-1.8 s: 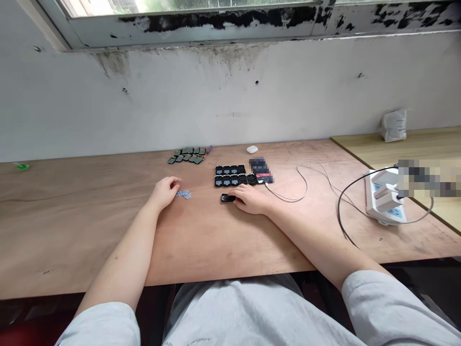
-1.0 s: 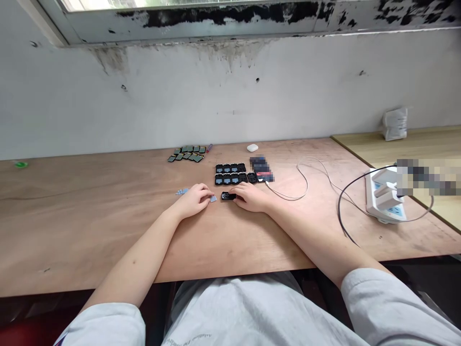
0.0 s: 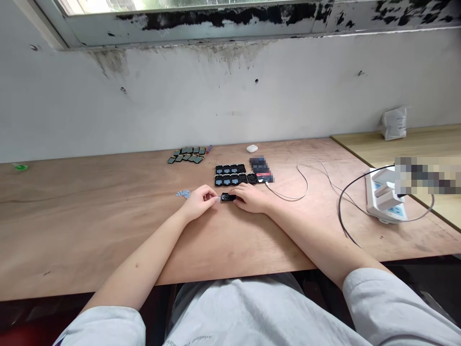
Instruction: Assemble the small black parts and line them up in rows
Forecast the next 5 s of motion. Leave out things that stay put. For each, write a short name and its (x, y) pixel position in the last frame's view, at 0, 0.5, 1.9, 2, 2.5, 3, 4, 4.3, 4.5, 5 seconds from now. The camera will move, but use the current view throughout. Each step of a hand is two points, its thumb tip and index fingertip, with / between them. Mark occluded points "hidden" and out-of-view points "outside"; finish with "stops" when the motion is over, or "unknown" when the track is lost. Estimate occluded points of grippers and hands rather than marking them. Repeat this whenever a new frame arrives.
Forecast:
small black plastic housing: (228, 197) (229, 197) (228, 198) (229, 198) (229, 198) (229, 197) (213, 168) (215, 168) stops
left hand: (219, 198)/(216, 200) (225, 195)/(221, 199) (224, 203)/(229, 200) (224, 204)/(229, 201) (223, 204)/(229, 202) (222, 201)/(229, 201) (216, 171)/(214, 173) (218, 173)/(217, 171) stops

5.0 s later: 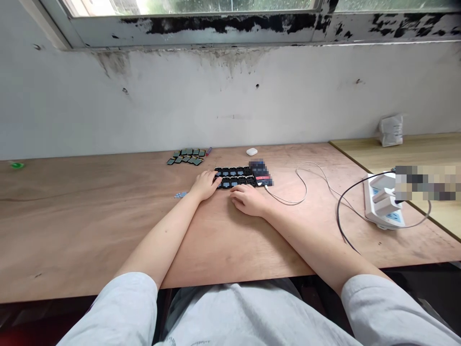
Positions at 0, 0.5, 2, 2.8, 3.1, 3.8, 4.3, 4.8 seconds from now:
small black plastic housing: (251, 181) (250, 180) (228, 203) stops
small light-blue insert: hidden (188, 196) (220, 201) (223, 201) (224, 203) hidden hidden hidden
left hand: (220, 178)/(218, 172) (195, 195)/(194, 187) (218, 200)/(226, 200) (223, 204)/(226, 197) (222, 204)/(227, 204) (222, 208)/(229, 203) stops
right hand: (235, 199)/(231, 198) (243, 185)/(246, 184) (233, 206)/(227, 200) stops

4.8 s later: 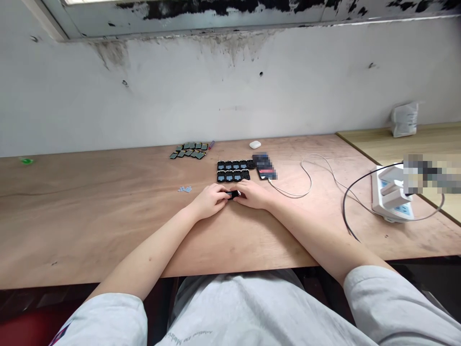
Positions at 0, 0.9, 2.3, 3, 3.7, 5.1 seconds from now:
small black plastic housing: (233, 194) (234, 194) (217, 176) (220, 176) stops
small black plastic housing: (251, 163) (251, 163) (251, 163) (251, 163) (253, 167) (231, 195)
left hand: (226, 201)/(232, 199) (226, 200)/(233, 198) (219, 184)/(219, 180) (220, 186)/(221, 180) (201, 182)/(202, 176) (225, 186)/(223, 184)
right hand: (236, 199)/(230, 192) (235, 199)/(230, 193) (238, 192)/(235, 184) (237, 185)/(241, 172) (240, 185)/(246, 171) (237, 199)/(228, 189)

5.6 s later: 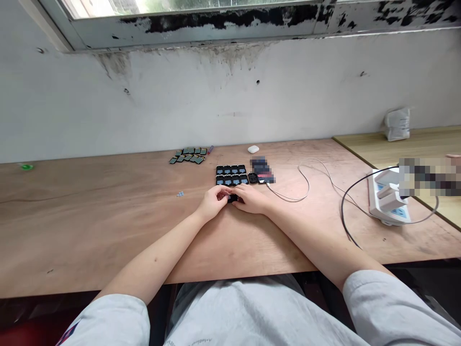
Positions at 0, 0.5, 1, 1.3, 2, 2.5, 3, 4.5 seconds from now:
small black plastic housing: (233, 198) (233, 197) (232, 197) (234, 197) (234, 197) (234, 197) (211, 176) (220, 170)
left hand: (228, 196)/(230, 193) (227, 196)/(228, 196) (226, 204)/(231, 200) (228, 204)/(233, 202) (227, 202)/(232, 203) (227, 202)/(231, 204) (209, 182)/(210, 180) (217, 179)/(219, 176)
right hand: (235, 203)/(229, 195) (235, 203)/(227, 194) (235, 202)/(226, 193) (235, 202)/(226, 193) (235, 202)/(226, 194) (235, 202)/(226, 193) (236, 200)/(228, 192) (242, 188)/(240, 182)

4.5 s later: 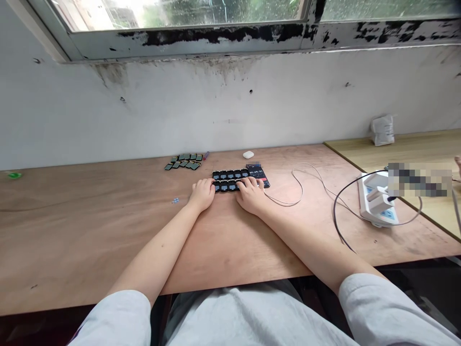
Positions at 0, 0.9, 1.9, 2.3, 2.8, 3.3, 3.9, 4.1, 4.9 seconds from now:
small black plastic housing: (249, 182) (248, 182) (225, 204) (228, 202) stops
small light-blue insert: (176, 200) (176, 200) (219, 203) (226, 199) (225, 204) hidden hidden hidden hidden
left hand: (213, 185)/(215, 182) (175, 201)/(175, 201) (219, 205)/(218, 207) (224, 202)/(224, 204) (224, 203)/(226, 205) (224, 208)/(229, 204) (226, 206)/(230, 205) (225, 206)/(231, 203) (224, 209)/(229, 209)
right hand: (238, 194)/(236, 187) (239, 193)/(241, 189) (232, 205)/(225, 205) (230, 206)/(230, 204) (229, 207)/(229, 199) stops

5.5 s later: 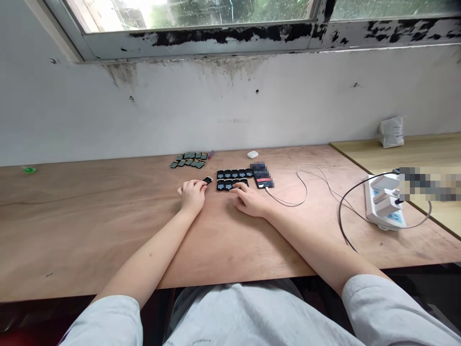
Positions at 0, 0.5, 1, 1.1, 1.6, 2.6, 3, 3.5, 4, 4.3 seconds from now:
small black plastic housing: (207, 181) (213, 185) (220, 186) stops
small black plastic housing: (249, 173) (249, 173) (249, 173) (249, 173) (249, 173) (250, 172) (252, 178) (253, 181) (229, 205) (221, 207)
left hand: (206, 186)/(207, 187) (214, 194)/(215, 189) (217, 198)/(219, 190) (217, 198)/(220, 190) (218, 199)/(221, 191) (218, 199)/(220, 186) (218, 199)/(220, 186) (217, 198)/(219, 186) (228, 210)/(232, 206) (224, 209)/(228, 202)
right hand: (237, 203)/(231, 193) (236, 204)/(232, 200) (236, 202)/(233, 199) (236, 202)/(233, 199) (236, 202)/(233, 199) (239, 185)/(244, 175) (240, 188)/(246, 184) (240, 191)/(244, 194) (230, 213)/(228, 209) (230, 215)/(224, 203)

